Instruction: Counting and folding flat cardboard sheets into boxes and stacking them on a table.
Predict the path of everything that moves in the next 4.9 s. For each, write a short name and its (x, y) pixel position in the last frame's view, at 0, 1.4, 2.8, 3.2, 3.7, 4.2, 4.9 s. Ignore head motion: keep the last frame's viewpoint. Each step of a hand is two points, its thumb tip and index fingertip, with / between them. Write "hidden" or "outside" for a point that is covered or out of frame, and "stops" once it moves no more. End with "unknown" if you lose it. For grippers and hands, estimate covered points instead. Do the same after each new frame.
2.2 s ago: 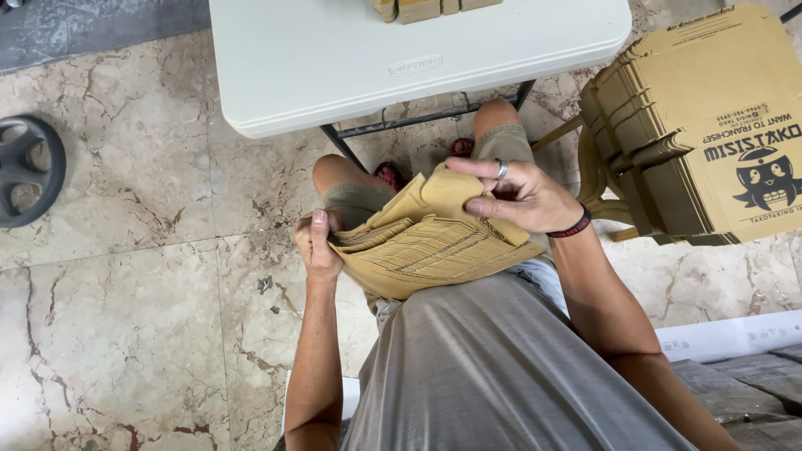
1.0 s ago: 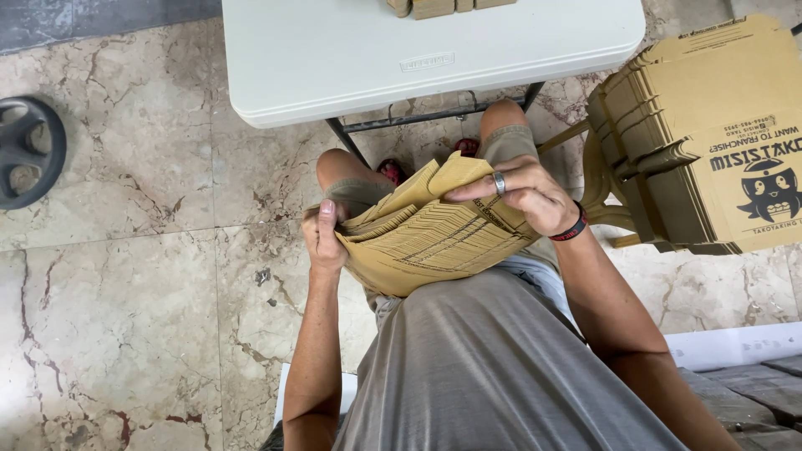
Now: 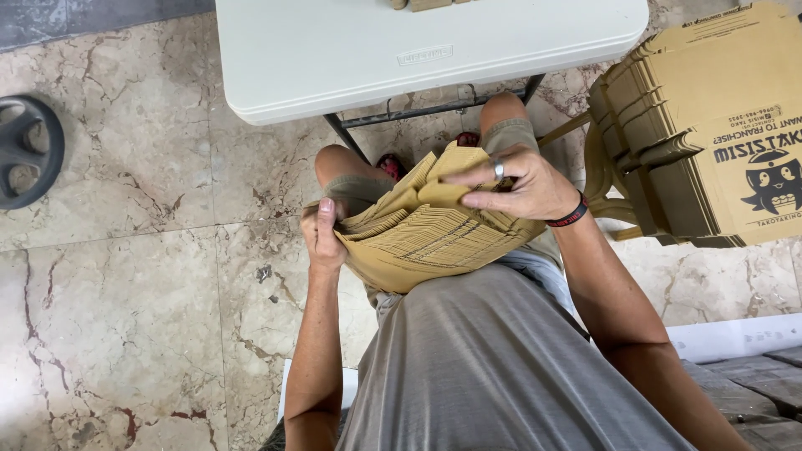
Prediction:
bundle of flat cardboard box blanks: (434, 224) (427, 220) (417, 218) (415, 217) stops
right hand: (470, 204)/(453, 182) (461, 217)/(439, 185) (441, 231)/(423, 200) (440, 201)/(414, 203) (432, 237)/(413, 199) (426, 206)/(411, 171) (426, 242)/(403, 198)

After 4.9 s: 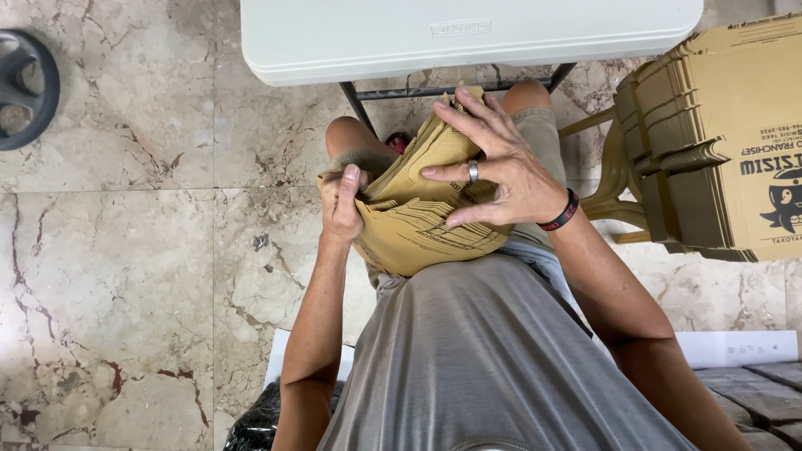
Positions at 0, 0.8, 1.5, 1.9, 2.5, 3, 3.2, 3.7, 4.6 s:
bundle of flat cardboard box blanks: (429, 198) (428, 199) (427, 197) (430, 186) (480, 164) (458, 160) (432, 165) (423, 196) (462, 159)
few flat cardboard box blanks: hidden hidden hidden hidden (404, 212) (389, 210) (394, 237) outside (758, 142)
left hand: (355, 169)/(350, 206) (355, 167)/(351, 205) (356, 168)/(350, 203) (349, 155)/(361, 184) (421, 121)/(410, 118) (412, 155)/(401, 123) (390, 160)/(376, 127) (385, 175)/(391, 140) (396, 174)/(406, 148)
right hand: (444, 223)/(426, 175) (448, 180)/(409, 177) (433, 220)/(416, 179) (453, 201)/(446, 196) (460, 189)/(458, 188) (469, 198)/(460, 195) (489, 226)/(479, 235) outside (714, 57)/(714, 28)

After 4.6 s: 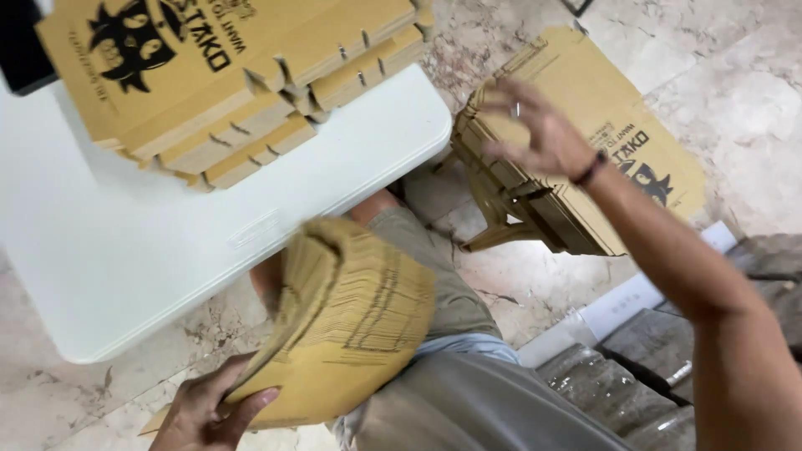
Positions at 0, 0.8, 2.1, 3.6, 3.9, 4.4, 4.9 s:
bundle of flat cardboard box blanks: (336, 328) (343, 318) (348, 294) (248, 5) (238, 8) (241, 9) (245, 7)
left hand: (275, 394)/(276, 355) (360, 345)/(320, 315) (269, 366)/(241, 347) (83, 67)/(85, 67) (157, 171)/(115, 113) (174, 169)/(141, 154) (180, 168)/(109, 169)
right hand: (487, 148)/(479, 111) (422, 289)/(432, 243) (449, 247)/(441, 221) outside (427, 18)/outside (426, 20)/(457, 27) (431, 23)/(455, 27)

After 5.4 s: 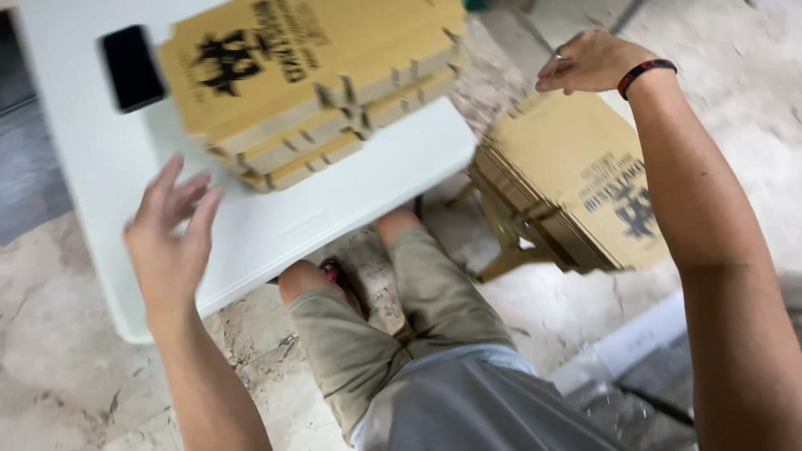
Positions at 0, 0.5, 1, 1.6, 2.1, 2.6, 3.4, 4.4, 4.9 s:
bundle of flat cardboard box blanks: hidden (583, 179) (572, 172) (583, 172) (605, 200) (507, 298) (387, 340) (368, 330) (374, 325)
left hand: (217, 193)/(179, 156) (550, 243)/(524, 230) (602, 205)/(550, 211) (587, 215)/(553, 211) (507, 255)/(500, 237) (403, 319)/(391, 281) (313, 395)/(273, 349) (299, 383)/(282, 371) (302, 377)/(285, 360)
right hand: (541, 86)/(547, 89) (611, 156)/(639, 159) (594, 171)/(630, 158) (619, 150)/(646, 144) (643, 205)/(649, 195) (544, 316)/(554, 307) (474, 305)/(463, 269) (655, 227)/(678, 235) (648, 215)/(679, 244)

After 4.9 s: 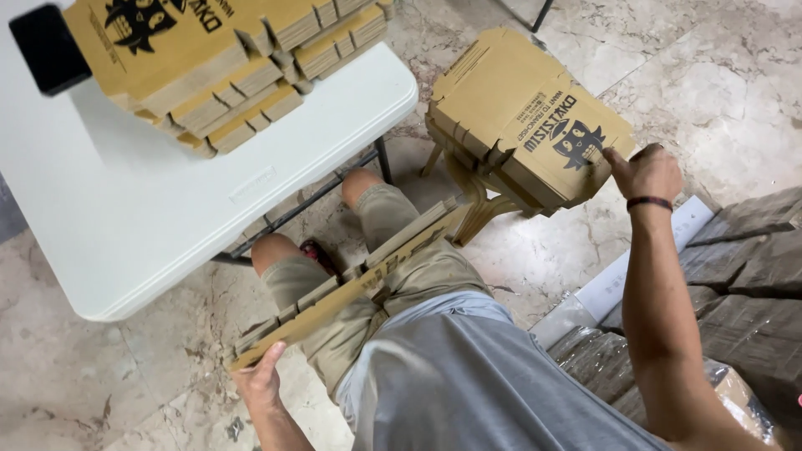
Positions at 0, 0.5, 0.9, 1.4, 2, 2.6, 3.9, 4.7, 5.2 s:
bundle of flat cardboard box blanks: (351, 288) (345, 276) (344, 271) (356, 272) (361, 265) (311, 294) (338, 290) (318, 324) (344, 320)
left hand: (282, 342)/(263, 328) (263, 343)/(208, 318) (290, 335)/(256, 315) (286, 330)/(287, 336) (288, 333)/(290, 340) (257, 343)/(253, 341) (265, 338)/(215, 346) (238, 302)/(247, 301) (232, 323)/(265, 345)
right hand: (602, 148)/(633, 172) (442, 215)/(436, 165) (432, 211)/(421, 175) (440, 223)/(433, 220) (437, 220)/(472, 204) (343, 243)/(378, 232) (315, 256)/(348, 216) (268, 338)/(275, 302) (316, 243)/(308, 242)

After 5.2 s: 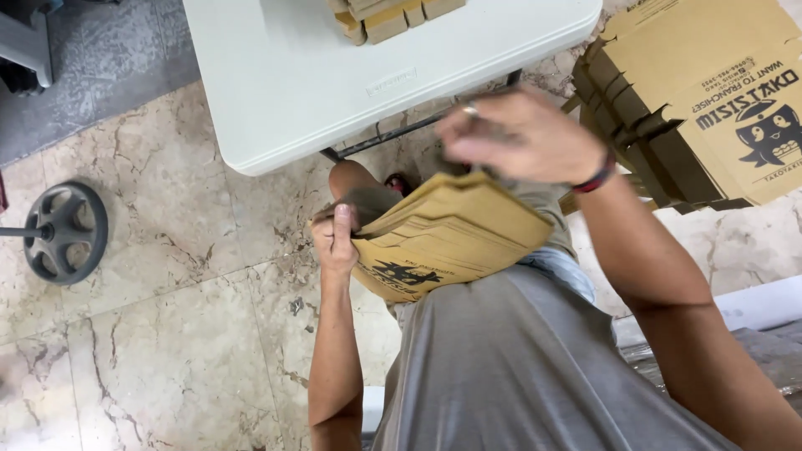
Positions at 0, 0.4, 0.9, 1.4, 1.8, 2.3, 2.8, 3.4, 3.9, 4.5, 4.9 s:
bundle of flat cardboard box blanks: (439, 241) (445, 262) (443, 265) (442, 250) (443, 248) (442, 246) (442, 247) (439, 245) stops
left hand: (343, 207)/(362, 238) (327, 223)/(354, 254) (327, 229)/(354, 258) (328, 228)/(351, 256) (330, 229)/(352, 257) (334, 227)/(354, 255) stops
right hand: (459, 147)/(446, 146) (498, 265)/(488, 259) (496, 263)/(491, 264) (493, 236)/(459, 229) (487, 251)/(467, 230) (489, 259)/(459, 225) (476, 232)/(447, 201) (472, 254)/(454, 230) (474, 227)/(451, 224) (467, 250)/(448, 220) (466, 245)/(449, 219)

